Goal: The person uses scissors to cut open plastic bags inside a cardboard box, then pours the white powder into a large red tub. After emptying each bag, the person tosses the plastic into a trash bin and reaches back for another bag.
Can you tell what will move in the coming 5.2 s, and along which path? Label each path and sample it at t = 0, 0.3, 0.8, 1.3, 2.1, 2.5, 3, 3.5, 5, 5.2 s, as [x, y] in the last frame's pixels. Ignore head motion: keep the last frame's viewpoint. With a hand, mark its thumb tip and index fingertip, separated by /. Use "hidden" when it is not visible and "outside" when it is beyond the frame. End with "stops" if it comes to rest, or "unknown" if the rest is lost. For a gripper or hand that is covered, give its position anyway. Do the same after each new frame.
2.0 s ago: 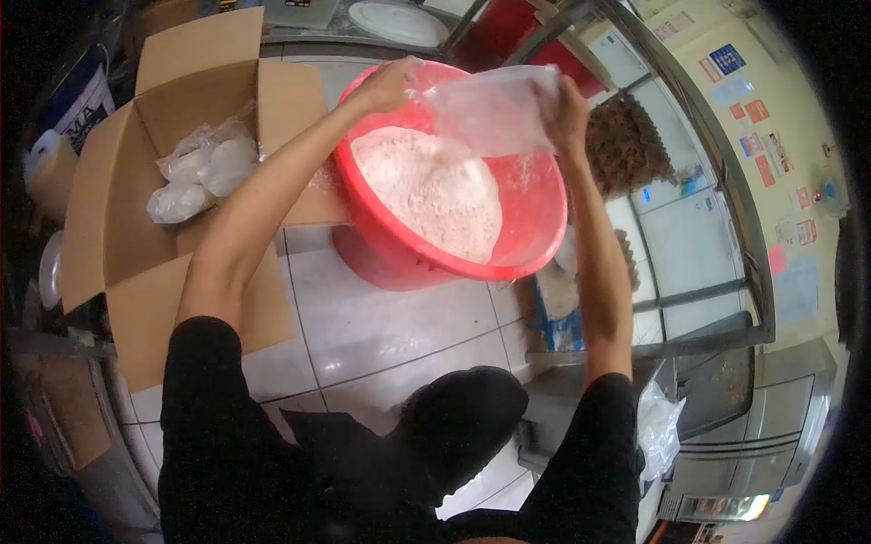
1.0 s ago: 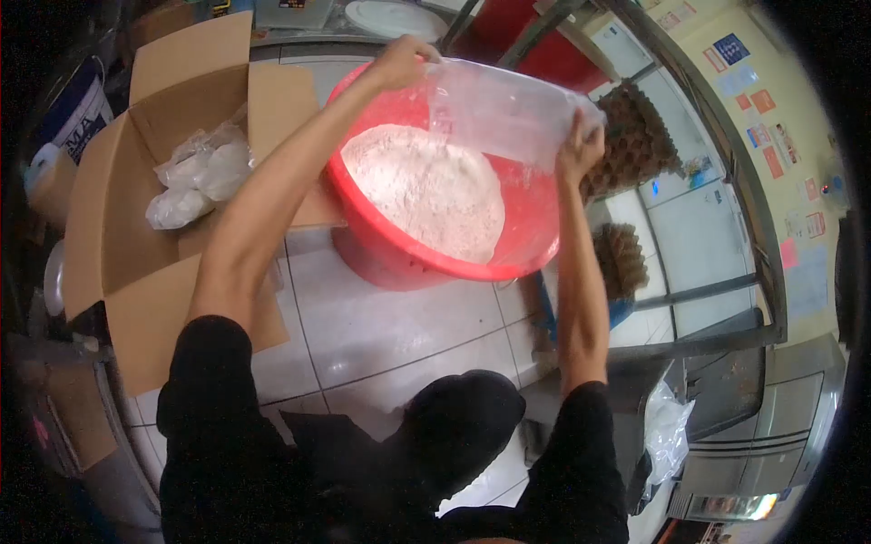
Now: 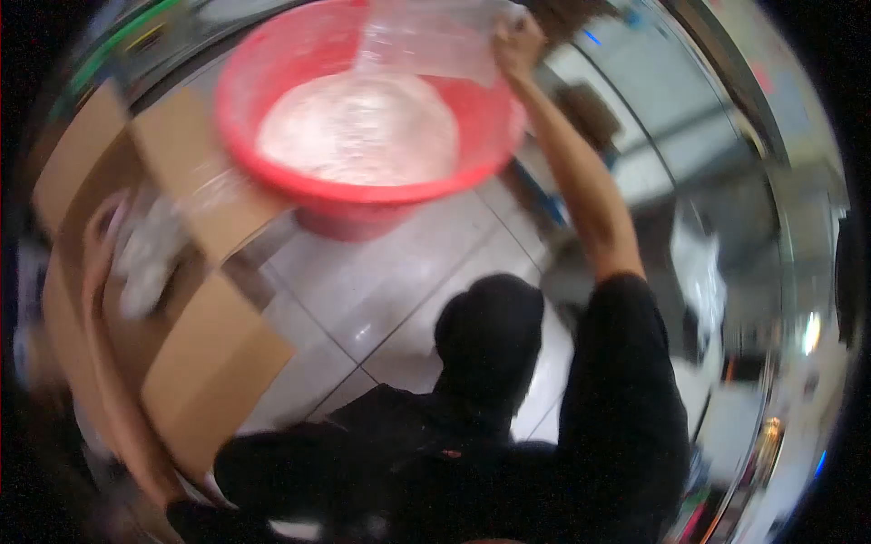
clear plastic powder bag: [433, 37] [613, 135] [738, 306] hidden hidden hidden hidden hidden hidden hidden
clear plastic powder bag: [142, 290] hidden hidden hidden [146, 274] [159, 277] [157, 275] [238, 38] [407, 51] [404, 37]
left hand: [122, 209]/[125, 196] [130, 254]/[130, 239] [186, 241]/[188, 226] [137, 271]/[139, 257] [124, 296]/[124, 293] [141, 295]/[137, 300] [120, 270]/[133, 280] unknown
right hand: [502, 16]/[506, 23] [651, 159]/[646, 152] [758, 331]/[762, 325] [699, 330]/[702, 325] [662, 266]/[667, 257] [634, 279]/[633, 274] [536, 243]/[532, 228] [334, 222]/[335, 99] outside/[468, 19] outside/[475, 0]

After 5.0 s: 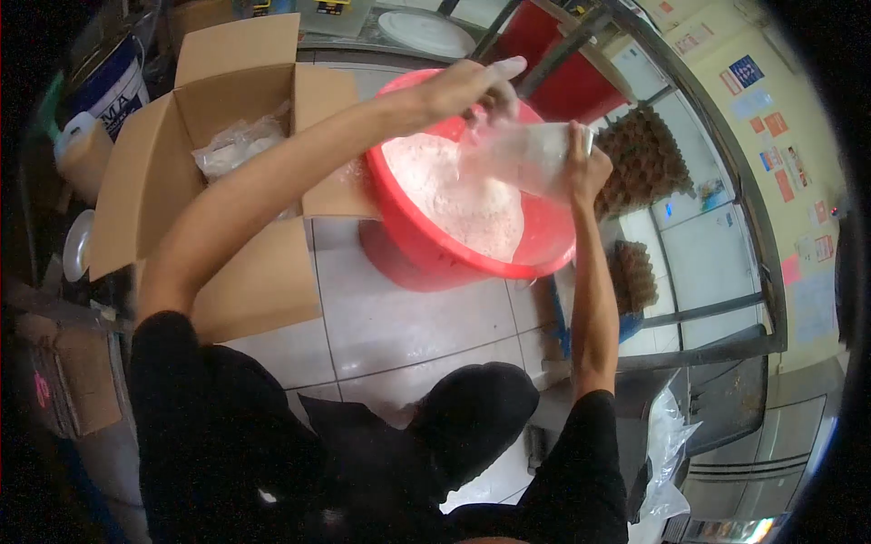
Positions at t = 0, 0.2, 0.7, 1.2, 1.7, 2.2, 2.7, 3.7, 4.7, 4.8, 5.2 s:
clear plastic powder bag: [528, 155] [527, 143] [556, 154] [558, 146] [579, 137] [587, 159] [578, 150] [671, 309] hidden hidden hidden
left hand: [520, 66]/[504, 114] [418, 42]/[413, 88] [361, 43]/[362, 82] [367, 38]/[374, 82] [351, 43]/[364, 84] [353, 46]/[362, 89] [357, 50]/[365, 90] [275, 78]/[296, 87] [229, 175]/[232, 160] [237, 167]/[241, 154] [238, 187]/[235, 182]
right hand: [578, 125]/[574, 151] [594, 106]/[585, 139] [637, 128]/[617, 147] [639, 124]/[623, 143] [651, 120]/[632, 142] [658, 134]/[645, 163] [628, 102]/[632, 125] [704, 327]/[700, 329] [663, 403]/[695, 398] [659, 394]/[676, 385] [637, 381]/[645, 368]

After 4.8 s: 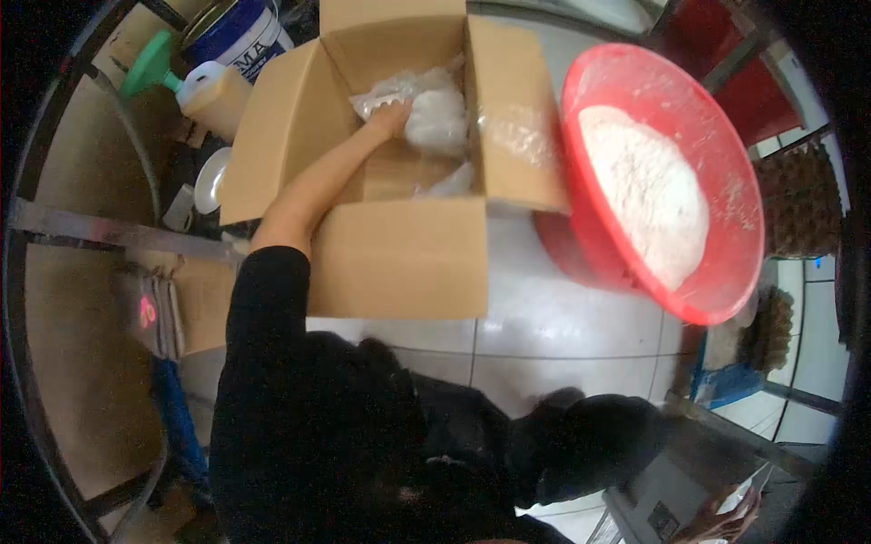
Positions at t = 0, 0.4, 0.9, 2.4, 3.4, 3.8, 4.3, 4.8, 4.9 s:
clear plastic powder bag: [437, 120] [440, 118] [438, 123] [792, 244] [740, 211] [745, 195] [761, 211] [756, 240] [748, 250]
left hand: [404, 120]/[408, 107] [404, 140]/[400, 134] [413, 129]/[407, 132] unknown
right hand: [741, 495]/[757, 495] [734, 474]/[747, 467] [723, 483]/[732, 477] [754, 271]/[799, 296] [763, 235]/[776, 241] [783, 206]/[789, 210] [819, 222]/[805, 218] [800, 268]/[788, 261] [785, 281]/[780, 271]

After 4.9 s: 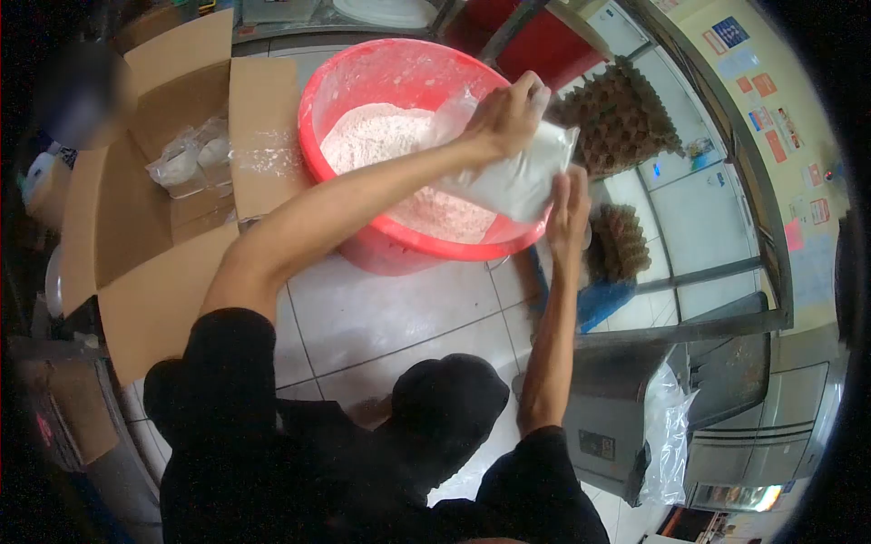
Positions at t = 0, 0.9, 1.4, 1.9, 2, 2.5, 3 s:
clear plastic powder bag: [517, 166] [529, 133] [539, 128] [535, 118] [539, 114] [541, 98] [540, 75]
left hand: [548, 91]/[536, 95] [465, 78]/[465, 60] [338, 13]/[347, 23] [288, 0]/outside [286, 3]/[294, 0] [294, 16]/[305, 10] [296, 25]/[304, 22]
right hand: [567, 171]/[559, 166] [596, 120]/[605, 126] [606, 111]/[616, 122] [607, 87]/[620, 98] [604, 83]/[616, 93] [612, 76]/[621, 87] [602, 89]/[595, 95]

